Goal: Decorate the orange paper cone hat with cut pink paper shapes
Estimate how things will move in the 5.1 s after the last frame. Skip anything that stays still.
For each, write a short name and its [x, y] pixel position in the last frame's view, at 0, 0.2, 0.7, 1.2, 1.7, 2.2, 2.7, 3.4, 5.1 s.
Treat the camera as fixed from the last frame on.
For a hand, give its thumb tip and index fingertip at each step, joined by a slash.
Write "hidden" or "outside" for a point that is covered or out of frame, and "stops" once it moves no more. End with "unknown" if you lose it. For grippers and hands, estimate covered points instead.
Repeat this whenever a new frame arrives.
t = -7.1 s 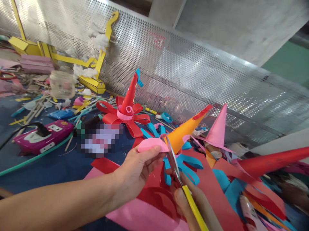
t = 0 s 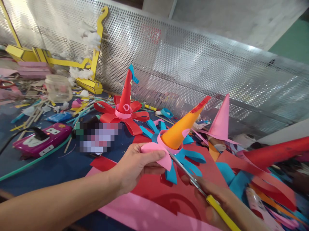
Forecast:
pink paper cutout: [158, 153] [159, 154] [159, 155] [159, 156] [160, 160] [160, 160] [162, 161] stops
left hand: [166, 152]/[167, 155] [166, 153]/[167, 157] [166, 153]/[168, 157] [166, 154]/[167, 157] [169, 160]/[168, 164] [169, 160]/[170, 165] [167, 155]/[170, 165] [168, 159]/[171, 167] [166, 153]/[169, 164]

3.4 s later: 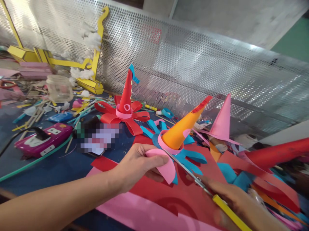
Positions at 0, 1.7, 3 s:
yellow-handled scissors: [207, 191] [200, 189] [206, 190]
right hand: [208, 207]/[188, 176] [196, 206]/[182, 178] [203, 205]/[186, 179]

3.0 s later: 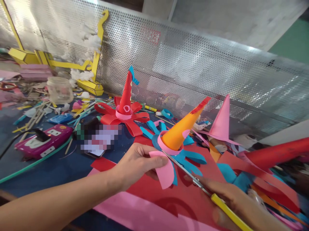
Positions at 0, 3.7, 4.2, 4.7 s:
pink paper cutout: [163, 167] [161, 160] [162, 162] [163, 164]
yellow-handled scissors: [205, 190] [194, 180] hidden hidden
left hand: [168, 159]/[171, 171] [165, 149]/[162, 152] [166, 153]/[163, 156] [168, 154]/[166, 159]
right hand: [202, 205]/[186, 179] [189, 191]/[183, 166] unknown

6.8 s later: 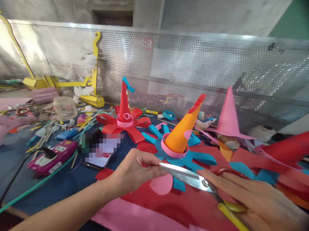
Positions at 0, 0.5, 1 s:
pink paper cutout: [162, 181] [162, 182] [164, 163]
left hand: [168, 171]/[170, 172] [169, 172]/[170, 174] [160, 155]/[158, 155]

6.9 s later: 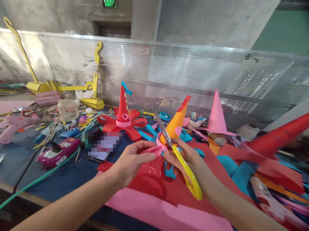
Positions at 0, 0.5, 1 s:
pink paper cutout: [155, 150] [155, 163] [157, 162]
yellow-handled scissors: [173, 148] [174, 154] [179, 160]
left hand: [159, 154]/[158, 148] [155, 150]/[155, 150] [153, 163]/[155, 161]
right hand: [163, 152]/[165, 147] [166, 162]/[167, 150] [168, 166]/[172, 153]

